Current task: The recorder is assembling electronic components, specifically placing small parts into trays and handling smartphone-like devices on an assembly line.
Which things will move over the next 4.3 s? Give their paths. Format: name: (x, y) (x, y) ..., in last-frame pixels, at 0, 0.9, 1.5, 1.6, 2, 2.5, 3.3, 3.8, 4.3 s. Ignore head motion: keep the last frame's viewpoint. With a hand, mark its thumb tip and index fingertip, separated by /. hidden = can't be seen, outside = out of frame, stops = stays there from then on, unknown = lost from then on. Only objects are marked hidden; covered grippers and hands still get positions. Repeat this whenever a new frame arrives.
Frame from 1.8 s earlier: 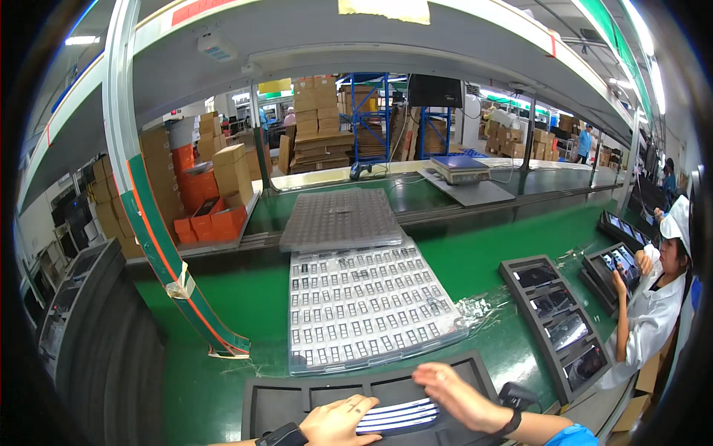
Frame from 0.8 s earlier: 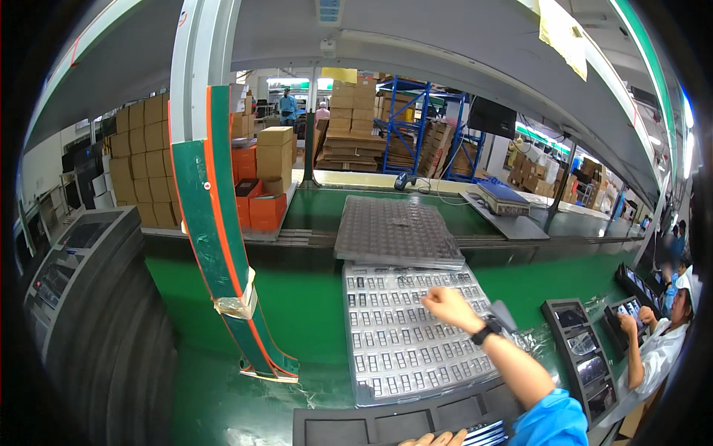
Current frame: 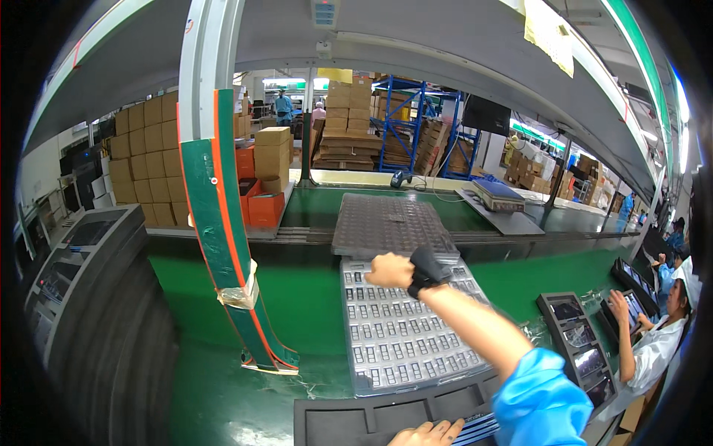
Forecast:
stack of blue smartphones: (472, 430) (474, 425) (476, 421) (477, 419) hidden hidden (473, 419) (463, 430) outside
small SIM card holder: hidden hidden hidden hidden (452, 273) (450, 274) (473, 304) (471, 415) (468, 411)
left hand: outside/(458, 421) outside/(441, 440) outside/(458, 422) outside/(458, 423) outside/(456, 421) outside/(456, 422) outside/(452, 421) (459, 437)/(452, 420) (460, 429)/(455, 417)
right hand: (369, 277)/(379, 274) (344, 293)/(355, 288) (453, 258)/(460, 259) (460, 267)/(467, 269) (447, 275)/(457, 273) (450, 276)/(462, 270) (470, 316)/(470, 312) (466, 426)/(464, 414) (464, 419)/(466, 402)

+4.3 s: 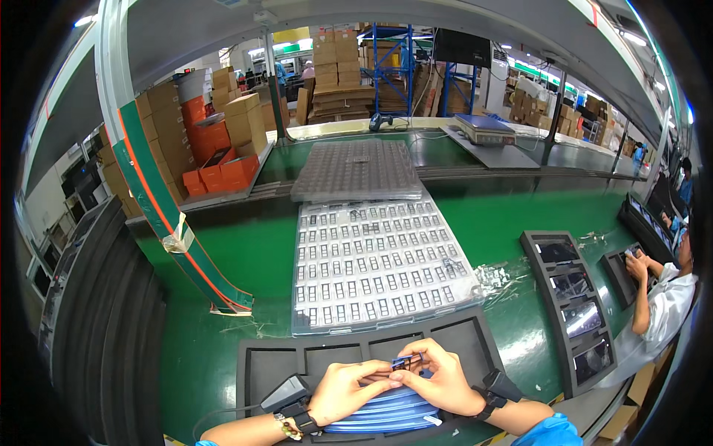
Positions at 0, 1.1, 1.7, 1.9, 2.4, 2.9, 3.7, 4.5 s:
stack of blue smartphones: (384, 408) (383, 407) (382, 407) (384, 409) (383, 396) (385, 366) (391, 372) (389, 373)
small SIM card holder: (403, 363) (384, 365) (386, 363) (387, 363) hidden hidden (431, 348) hidden
left hand: (393, 383)/(392, 368) (377, 372)/(385, 366) (381, 372)/(384, 368) (381, 371)/(383, 369) (367, 414)/(367, 403) (370, 358)/(363, 354) (364, 369)/(365, 358) (366, 365)/(364, 357)
right hand: (394, 373)/(400, 353) (394, 377)/(395, 360) (400, 372)/(400, 366) (403, 368)/(404, 364) outside (424, 381)/(418, 377) (450, 344)/(434, 332) (430, 372)/(423, 351)

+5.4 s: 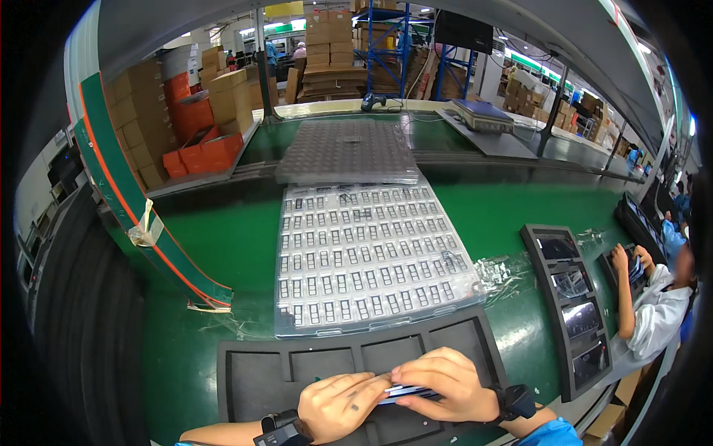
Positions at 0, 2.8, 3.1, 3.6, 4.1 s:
right hand: (402, 393)/(400, 379) (427, 395)/(426, 388) (426, 400)/(433, 381) (407, 385)/(417, 380) (443, 375)/(450, 362)

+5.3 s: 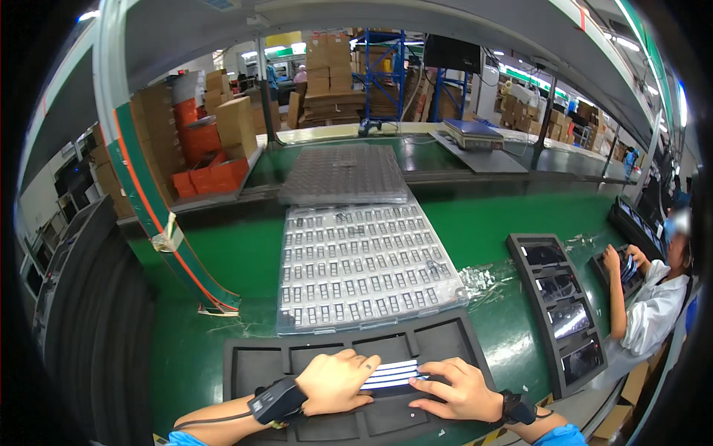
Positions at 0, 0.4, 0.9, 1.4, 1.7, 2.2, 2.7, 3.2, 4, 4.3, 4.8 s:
stack of blue smartphones: (384, 375) (373, 354) (363, 377) (359, 384) (354, 387) hidden hidden hidden hidden hidden hidden
black foam tray: (362, 381) (362, 381) (362, 381) (362, 381) (362, 381) (363, 387) (390, 384) (575, 285) (573, 296) stops
left hand: (375, 398)/(372, 366) (378, 376)/(363, 342) (344, 380)/(348, 374) (317, 391)/(304, 375) (279, 385)/(272, 367) (261, 400)/(243, 355) (217, 397)/(223, 390) (367, 303)/(399, 273) (301, 335)/(326, 327) (304, 339)/(329, 333) (316, 340)/(339, 333)
right hand: (415, 403)/(412, 384) (422, 373)/(428, 337) (384, 375)/(374, 370) (407, 382)/(407, 362) (426, 378)/(426, 348) (455, 382)/(468, 347) (498, 364)/(487, 367) (618, 393)/(618, 382) (602, 374)/(597, 364) (602, 376)/(598, 364) (596, 370)/(589, 384)

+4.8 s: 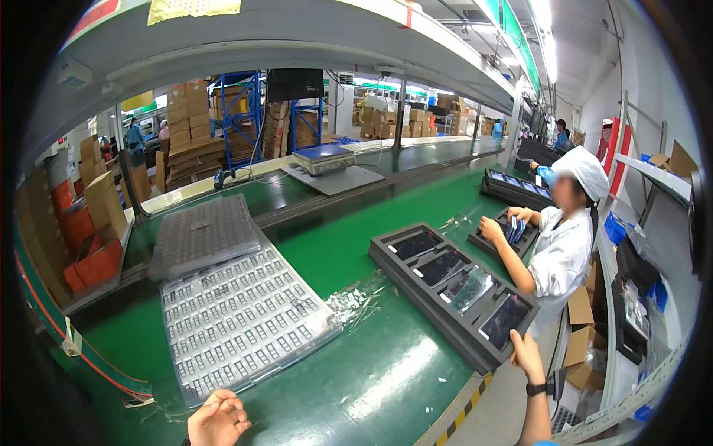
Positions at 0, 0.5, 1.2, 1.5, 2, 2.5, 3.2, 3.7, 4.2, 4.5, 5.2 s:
left hand: (211, 404)/(228, 393) (250, 418)/(263, 409) (417, 407)/(415, 378) (427, 409)/(424, 389) (449, 408)/(444, 393) (447, 409)/(439, 388) (459, 420)/(448, 399) (436, 431)/(432, 421) unknown
right hand: (514, 331)/(515, 345) (534, 326)/(545, 322) (372, 286)/(372, 287) (368, 287)/(367, 287) (372, 287)/(371, 287) (368, 286)/(367, 287) (374, 286)/(374, 287) (379, 281)/(378, 284) (370, 281)/(370, 275) (372, 290)/(372, 283) (369, 296)/(371, 288)

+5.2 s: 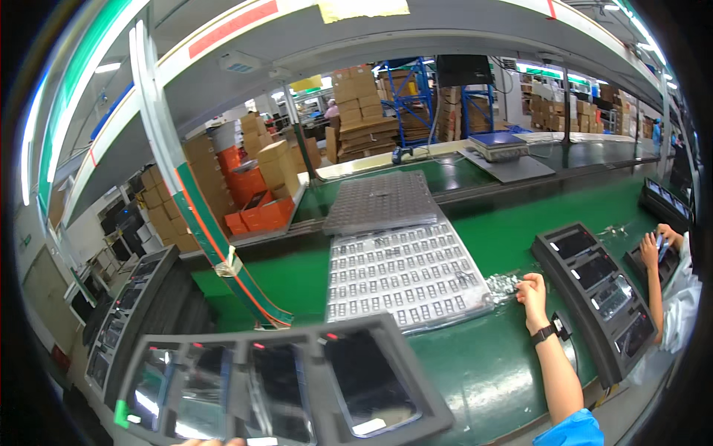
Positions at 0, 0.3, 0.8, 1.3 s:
black foam tray of phones with green tag: (267, 388) (368, 404) (388, 387) (388, 387)
left hand: (234, 444)/(232, 438) outside/(357, 444) (349, 423)/(344, 403) (313, 407)/(291, 383)
right hand: (521, 285)/(525, 277) (527, 286)/(529, 281) (513, 294)/(513, 293) (505, 309)/(504, 310)

